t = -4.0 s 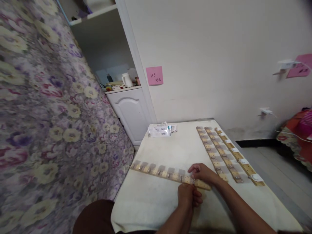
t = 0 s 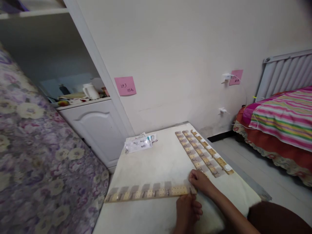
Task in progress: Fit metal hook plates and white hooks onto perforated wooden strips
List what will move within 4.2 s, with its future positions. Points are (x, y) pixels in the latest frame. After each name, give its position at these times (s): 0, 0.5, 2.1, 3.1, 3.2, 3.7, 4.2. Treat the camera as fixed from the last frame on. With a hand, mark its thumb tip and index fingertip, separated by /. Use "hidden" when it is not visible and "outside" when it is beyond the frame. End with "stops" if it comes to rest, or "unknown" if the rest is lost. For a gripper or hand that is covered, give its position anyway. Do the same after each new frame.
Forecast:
metal hook on clear plate: (168, 189) (168, 189) (168, 189) (170, 190) (170, 190) (171, 191) (178, 190)
left hand: (193, 194)/(195, 198) (193, 194)/(196, 197) (194, 193)/(197, 199) (170, 202)/(171, 206) (170, 202)/(172, 206) (170, 202)/(172, 206) (178, 198)/(179, 204)
right hand: (192, 179)/(191, 181) (194, 181)/(193, 182) (193, 189)/(191, 183) (175, 185)/(172, 183) (173, 186)/(171, 185) (173, 184)/(172, 187) (181, 183)/(182, 185)

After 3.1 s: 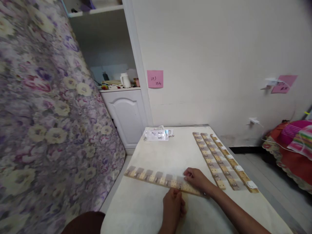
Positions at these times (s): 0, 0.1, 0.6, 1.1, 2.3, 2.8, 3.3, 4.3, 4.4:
metal hook on clear plate: (180, 183) (180, 182) (181, 183) (188, 185) stops
left hand: (181, 193)/(181, 196) (180, 193)/(182, 196) (180, 192)/(182, 197) (188, 192)/(189, 198) (187, 192)/(189, 197) (187, 192)/(189, 197) (187, 191)/(189, 197) (186, 189)/(187, 194) (186, 190)/(187, 193)
right hand: (187, 179)/(185, 177) (185, 180)/(183, 178) (185, 178)/(183, 181) (193, 179)/(194, 182) (192, 184)/(193, 182) (190, 185)/(192, 182) stops

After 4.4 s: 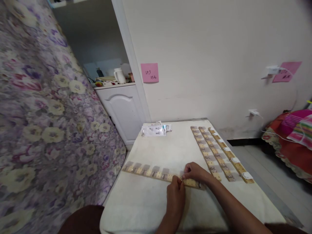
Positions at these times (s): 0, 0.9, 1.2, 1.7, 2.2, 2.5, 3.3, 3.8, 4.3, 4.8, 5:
left hand: (181, 183)/(182, 186) (181, 184)/(182, 186) (181, 184)/(181, 186) (179, 188)/(179, 189) (161, 185)/(163, 186) (161, 181)/(163, 186) (164, 181)/(167, 186) stops
right hand: (185, 179)/(186, 175) (185, 180)/(184, 172) (185, 180)/(184, 172) (186, 173)/(186, 173) (170, 170)/(169, 170) (169, 173)/(169, 174) (171, 173)/(172, 173) stops

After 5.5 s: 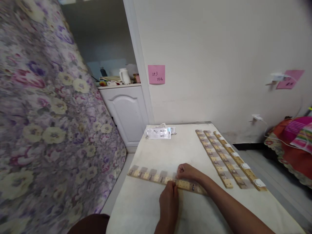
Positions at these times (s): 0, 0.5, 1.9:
left hand: (174, 187)/(177, 190) (175, 186)/(177, 189) (171, 193)/(174, 185)

